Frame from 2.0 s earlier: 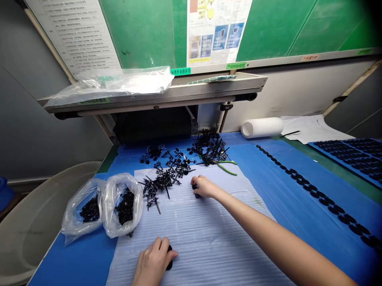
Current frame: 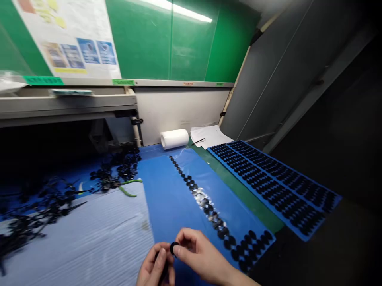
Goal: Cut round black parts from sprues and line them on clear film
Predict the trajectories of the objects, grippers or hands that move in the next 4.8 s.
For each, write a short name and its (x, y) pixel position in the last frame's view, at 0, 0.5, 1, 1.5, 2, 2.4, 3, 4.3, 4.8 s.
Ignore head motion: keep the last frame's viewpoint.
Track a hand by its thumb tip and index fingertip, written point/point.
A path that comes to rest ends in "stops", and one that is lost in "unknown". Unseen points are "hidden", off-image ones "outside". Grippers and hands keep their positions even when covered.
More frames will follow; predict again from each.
handful of black discs: (161, 269) (193, 267) (223, 265) (251, 264) (259, 263) (267, 256) (259, 241) (263, 246) (261, 259)
round black disc: (174, 249) (236, 227) (264, 227) (265, 230) (264, 231) hidden hidden hidden hidden
round black disc: hidden hidden hidden hidden hidden (266, 237) (260, 226) (270, 225) hidden
right hand: (173, 250)/(177, 253) (243, 225)/(240, 227) (261, 224)/(263, 227) (262, 226)/(264, 228) (262, 227)/(262, 227) (266, 241)/(262, 235) (263, 225)/(263, 225) (267, 223)/(264, 221) (258, 230)/(256, 233)

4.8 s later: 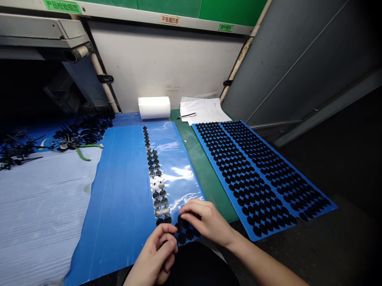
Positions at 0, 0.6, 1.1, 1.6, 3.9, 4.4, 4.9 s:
handful of black discs: (168, 244) (155, 260) (160, 256) hidden hidden (166, 258) (176, 264)
left hand: (178, 237)/(176, 235) (163, 246)/(169, 250) (166, 245)/(172, 240) (176, 248)/(176, 254) unknown
right hand: (183, 216)/(179, 218) (173, 211)/(172, 214) (174, 213)/(171, 215) (175, 232)/(171, 234) (188, 205)/(187, 207) (189, 208)/(187, 207) (179, 253)/(173, 257)

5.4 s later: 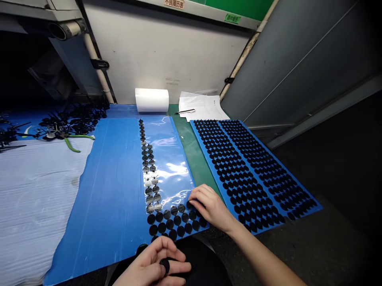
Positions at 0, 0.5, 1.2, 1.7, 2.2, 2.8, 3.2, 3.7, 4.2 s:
handful of black discs: (164, 267) (164, 268) (165, 261) (163, 268) (161, 275) outside outside outside outside
round black disc: hidden hidden hidden hidden hidden (157, 274) (162, 205) stops
left hand: (173, 264)/(176, 250) (173, 269)/(176, 254) (168, 270)/(176, 223) (175, 255)/(184, 234) (170, 241)/(182, 236) (149, 226)/(173, 221) (142, 232)/(168, 226) (143, 233)/(168, 229) (140, 229)/(165, 224)
right hand: (193, 202)/(190, 203) (192, 201)/(189, 203) (174, 245)/(169, 244) (198, 199)/(196, 201) (197, 199)/(195, 201) (158, 267)/(158, 270) (165, 200)/(165, 202) (164, 199)/(164, 202) (146, 274)/(140, 278)

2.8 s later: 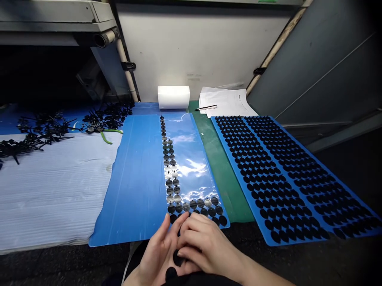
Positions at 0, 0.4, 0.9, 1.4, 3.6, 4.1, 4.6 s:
handful of black discs: (171, 274) (164, 278) (162, 277) (162, 274) hidden hidden hidden
round black disc: (178, 257) (182, 197) (182, 198) (181, 198) hidden hidden hidden
bunch of black sprues with discs: hidden hidden hidden hidden (49, 122) (49, 122) (63, 123)
left hand: (170, 213)/(192, 214) (164, 218)/(187, 218) (165, 219)/(188, 220) (162, 216)/(185, 215) unknown
right hand: (179, 251)/(179, 254) (185, 193)/(185, 195) (184, 192)/(183, 195) (169, 254)/(164, 256) unknown

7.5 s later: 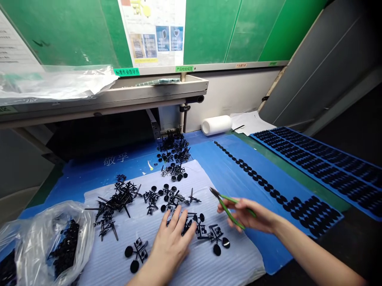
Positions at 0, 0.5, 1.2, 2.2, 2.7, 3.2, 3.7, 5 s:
green-handled cutters: (230, 207) (221, 224) (223, 192) (190, 247) outside outside outside outside
bunch of black sprues with discs: (182, 216) (173, 186) (164, 194) stops
black sprue with two discs: (215, 238) (207, 234) (203, 204) (199, 203) stops
black branched sprue: (137, 253) (137, 253) hidden (170, 274) (148, 279) outside outside outside
round black disc: hidden hidden hidden (158, 266) (130, 274) (131, 284) (139, 280) (147, 278)
left hand: (188, 246)/(196, 225) (172, 197)/(175, 187) (149, 227)/(159, 217) (150, 280)/(149, 264) (125, 269)/outside (125, 280)/outside (134, 273)/outside (141, 276)/outside
right hand: (234, 204)/(219, 205) (224, 225)/(214, 221) (224, 201)/(215, 188) (175, 260)/(178, 251) outside/(168, 285) outside outside outside

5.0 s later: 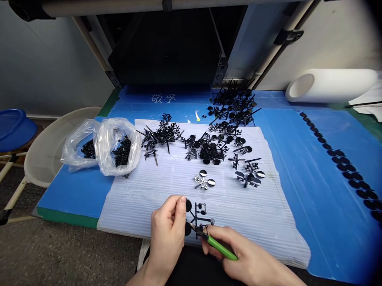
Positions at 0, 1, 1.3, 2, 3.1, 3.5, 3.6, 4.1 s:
green-handled cutters: (216, 244) (216, 247) (217, 241) (214, 231) (207, 217) (212, 217) (214, 225) (214, 236)
black branched sprue: (198, 218) (196, 218) (205, 210) (203, 200) (190, 197) stops
round black disc: (188, 205) (187, 205) (190, 207) (191, 212) (175, 217) (184, 221) (185, 222) (185, 229)
round black disc: (187, 229) (179, 231) (177, 231) (176, 237) (163, 244) (175, 253) (176, 253) hidden
left hand: (184, 201)/(185, 216) (181, 197)/(182, 216) (183, 200)/(180, 222) (185, 207)/(190, 220) (172, 215)/(170, 231) (182, 219)/(184, 230) (185, 222)/(185, 223) (181, 236)/(185, 228)
right hand: (236, 267)/(211, 257) (229, 259)/(212, 249) (226, 253)/(211, 243) (225, 247)/(203, 219) (201, 231)/(199, 225) (191, 225)/(194, 216) (193, 227)/(196, 221) (224, 244)/(206, 231)

